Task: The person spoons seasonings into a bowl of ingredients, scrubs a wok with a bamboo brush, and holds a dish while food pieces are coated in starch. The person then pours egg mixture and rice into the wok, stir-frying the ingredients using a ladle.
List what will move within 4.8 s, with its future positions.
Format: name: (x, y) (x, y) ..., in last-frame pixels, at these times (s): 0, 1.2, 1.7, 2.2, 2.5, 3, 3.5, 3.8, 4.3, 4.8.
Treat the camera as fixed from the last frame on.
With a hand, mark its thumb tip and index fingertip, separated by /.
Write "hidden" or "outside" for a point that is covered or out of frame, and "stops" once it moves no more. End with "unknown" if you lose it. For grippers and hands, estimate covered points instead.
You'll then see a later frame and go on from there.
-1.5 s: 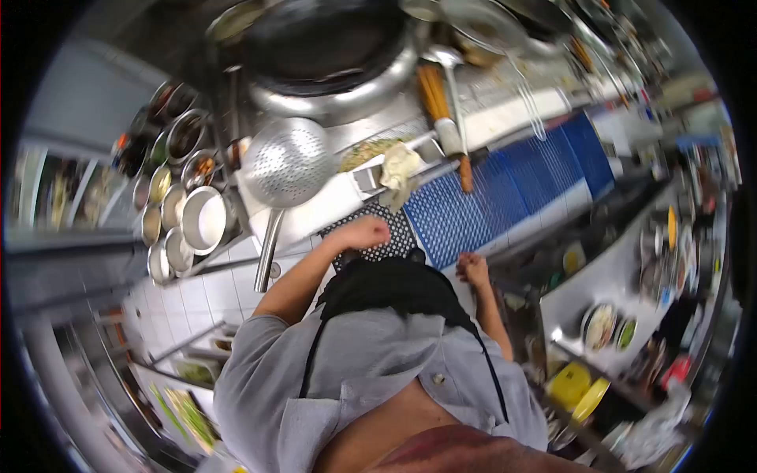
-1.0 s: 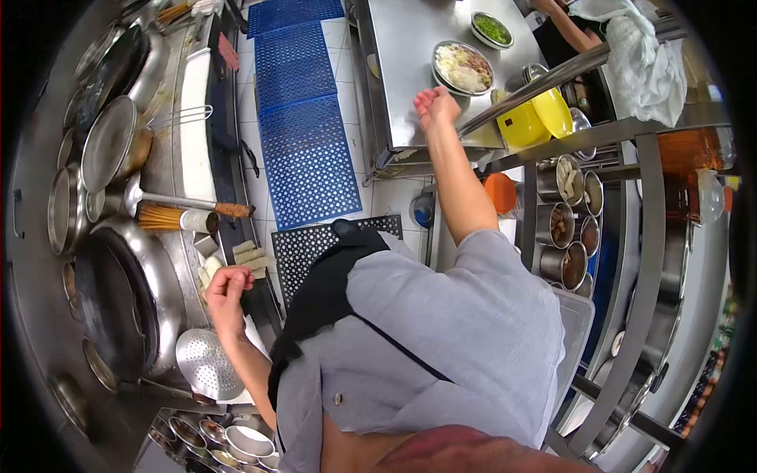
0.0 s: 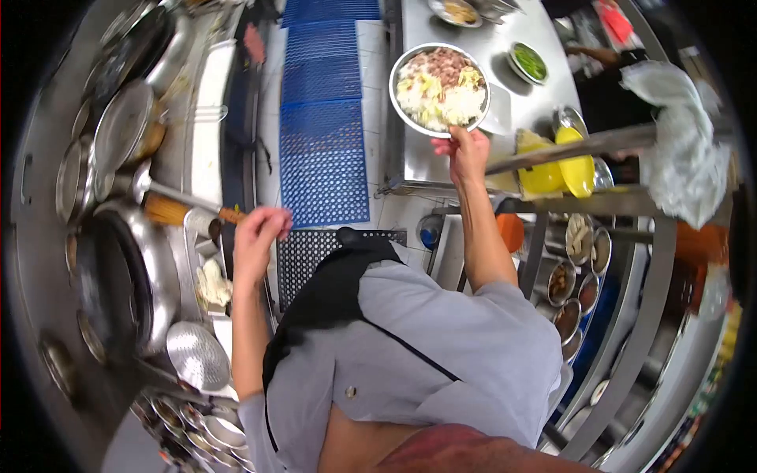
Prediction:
metal bowl of rice and diced meat: (440, 90) (257, 200) (263, 317) (246, 284) (249, 279) (228, 291) (183, 273) (240, 306) (275, 299) (248, 282)
small metal seasoning spoon: hidden hidden hidden (150, 271) (156, 280) (151, 263) (122, 189) (196, 213) (206, 226) (184, 206)
left hand: (280, 216)/(287, 216) (321, 220)/(312, 226) (317, 321)/(312, 324) (300, 292)/(298, 293) (304, 285)/(301, 286) (278, 296)/(279, 293) (223, 287)/(222, 287) (287, 312)/(285, 314) (322, 301)/(321, 302) (295, 290)/(291, 293)
right hand: (453, 127)/(445, 123) (244, 122)/(243, 131) (210, 248)/(205, 249) (135, 261)/(139, 263) (144, 273)/(147, 274) (136, 242)/(138, 247) (116, 163)/(114, 171) (191, 198)/(191, 205) (194, 217)/(198, 221) (163, 179)/(164, 186)

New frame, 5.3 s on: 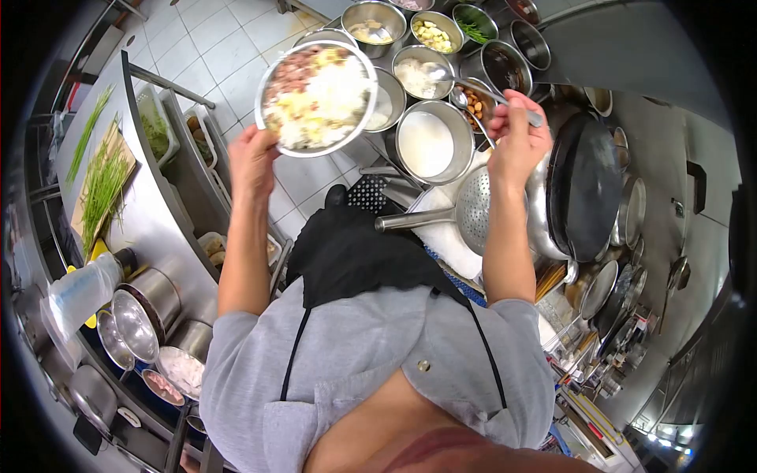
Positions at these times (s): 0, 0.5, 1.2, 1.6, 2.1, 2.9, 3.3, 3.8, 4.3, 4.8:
metal bowl of rice and diced meat: (317, 98) (203, 119) (227, 117) (313, 75) (382, 105) (516, 415) (496, 432) (488, 431) (479, 437) (472, 447)
small metal seasoning spoon: (475, 89) (348, 57) (349, 60) (441, 49) hidden hidden hidden hidden hidden hidden
left hand: (273, 132)/(278, 122) (184, 167)/(184, 161) (204, 160)/(203, 159) (272, 109)/(277, 106) (318, 111)/(320, 107) (519, 395)/(520, 393) (502, 415)/(503, 413) (497, 415)/(497, 416) (484, 425)/(484, 424) (481, 412)/(479, 414)
right hand: (516, 99)/(509, 92) (362, 58)/(358, 56) (385, 50)/(379, 50) (485, 57)/(479, 53) (455, 173)/(451, 159) (459, 437)/(459, 443) (453, 446)/(450, 454) (453, 443)/(447, 455) (457, 431)/(459, 438) (458, 429)/(461, 434)

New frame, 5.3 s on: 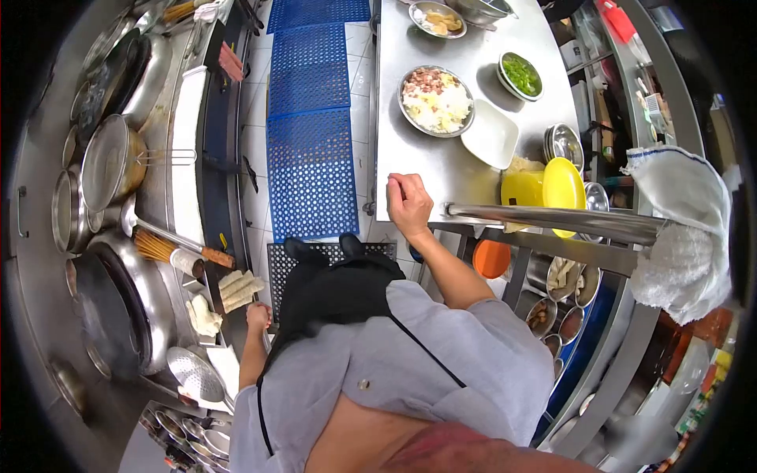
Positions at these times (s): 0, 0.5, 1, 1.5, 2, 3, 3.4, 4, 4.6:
left hand: (263, 308)/(269, 309) (269, 282)/(271, 279) (254, 294)/(257, 302) (267, 265)/(266, 260) (298, 303)/(296, 301) (271, 328)/(273, 330) (260, 311)/(263, 314) (234, 339)/(237, 342) (220, 310)/(221, 314)
right hand: (394, 181)/(393, 178) (378, 40)/(382, 29) (495, 69)/(500, 72) (513, 44)/(521, 49) (265, 222)/(263, 211) (295, 268)/(295, 263) (349, 199)/(353, 189) (345, 194)/(354, 187) (343, 192)/(354, 186)

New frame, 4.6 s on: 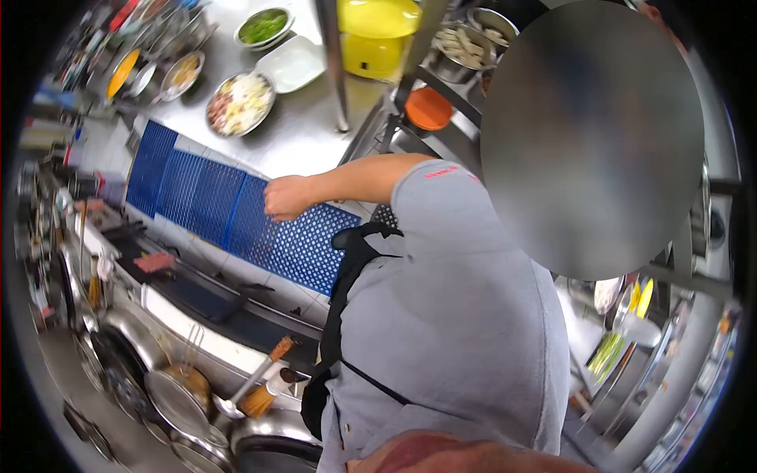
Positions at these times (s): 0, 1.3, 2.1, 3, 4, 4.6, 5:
folded cream cloth: (330, 398) (330, 398) (322, 408) (356, 400) (277, 414) (185, 367) outside
long steel ladle with wooden handle: (252, 378) (252, 378) (247, 387) (242, 395) (242, 437) (159, 318) (145, 333)
round mesh strainer with wire handle: (177, 404) (177, 404) (177, 404) (177, 404) (177, 404) (175, 411) outside
left hand: (337, 379)/(342, 380) (343, 398)/(345, 397) (319, 417)/(316, 420) (349, 414)/(343, 406) (266, 426)/(258, 417) (176, 377)/(175, 370) outside
right hand: (279, 220)/(280, 208) (276, 345)/(268, 338) (260, 360)/(255, 356) (273, 373)/(272, 367) (303, 404)/(298, 396) (240, 304)/(233, 298) (204, 318)/(199, 313)

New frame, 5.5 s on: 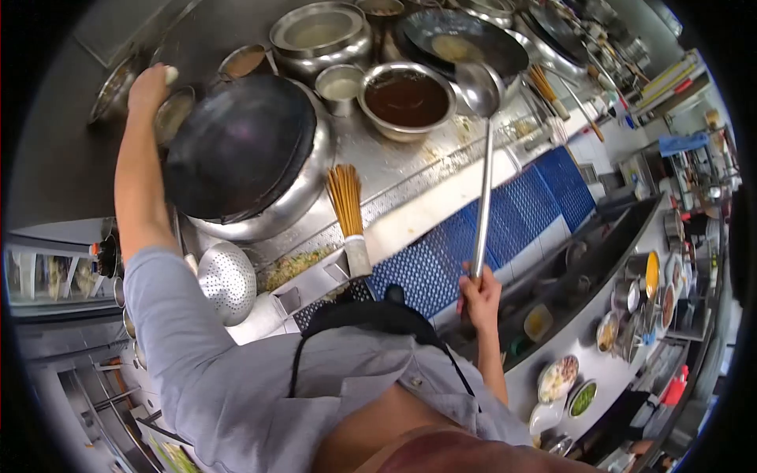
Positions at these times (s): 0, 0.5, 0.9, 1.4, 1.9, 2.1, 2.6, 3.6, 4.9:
folded cream cloth: (168, 74) (188, 280) (206, 303) (199, 300) (209, 303) (208, 301) (213, 301) (223, 299) (416, 212)
long steel ladle with wooden handle: (486, 183) (448, 129) (421, 126) (375, 109) (262, 202) (266, 209) (364, 211) stops
round mesh strainer with wire handle: (189, 12) (196, 117) (220, 171) (223, 180) (214, 187) (216, 191) (232, 180) (233, 175) (407, 95)
left hand: (166, 80)/(163, 74) (187, 269)/(184, 254) (205, 297)/(205, 282) (196, 295)/(203, 283) (205, 295)/(213, 285) (206, 294)/(214, 285) (207, 291)/(219, 288) (212, 289)/(225, 282) (416, 193)/(423, 193)
right hand: (462, 277)/(465, 267) (469, 187)/(470, 184) (445, 147)/(445, 152) (378, 144)/(365, 149) (262, 253)/(266, 257) (278, 277)/(280, 274) (380, 294)/(385, 266) (373, 267)/(371, 248) (408, 299)/(407, 289)

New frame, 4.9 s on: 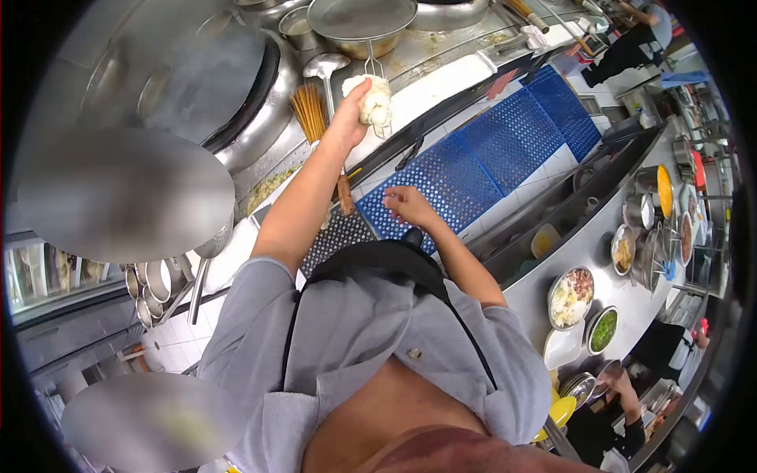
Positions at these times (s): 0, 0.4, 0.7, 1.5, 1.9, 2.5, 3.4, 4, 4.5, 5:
folded cream cloth: (370, 101) (294, 187) (326, 207) (471, 90) (501, 37) outside outside outside outside outside
bamboo wok brush: (311, 118) (314, 125) (312, 125) (481, 28) (560, 54) (558, 12) (571, 16) (574, 22) (535, 31) outside
left hand: (365, 81)/(376, 84) (281, 172)/(299, 168) (326, 200)/(342, 194) (484, 77)/(479, 84) (500, 24)/(506, 32) outside outside outside outside outside
right hand: (384, 202)/(384, 195) (322, 150)/(332, 146) (310, 160)/(322, 133) (521, 54)/(512, 40) (583, 66)/(572, 58) (584, 25)/(568, 20) (590, 26)/(579, 21) (586, 34)/(582, 26) (559, 46)/(553, 32) outside

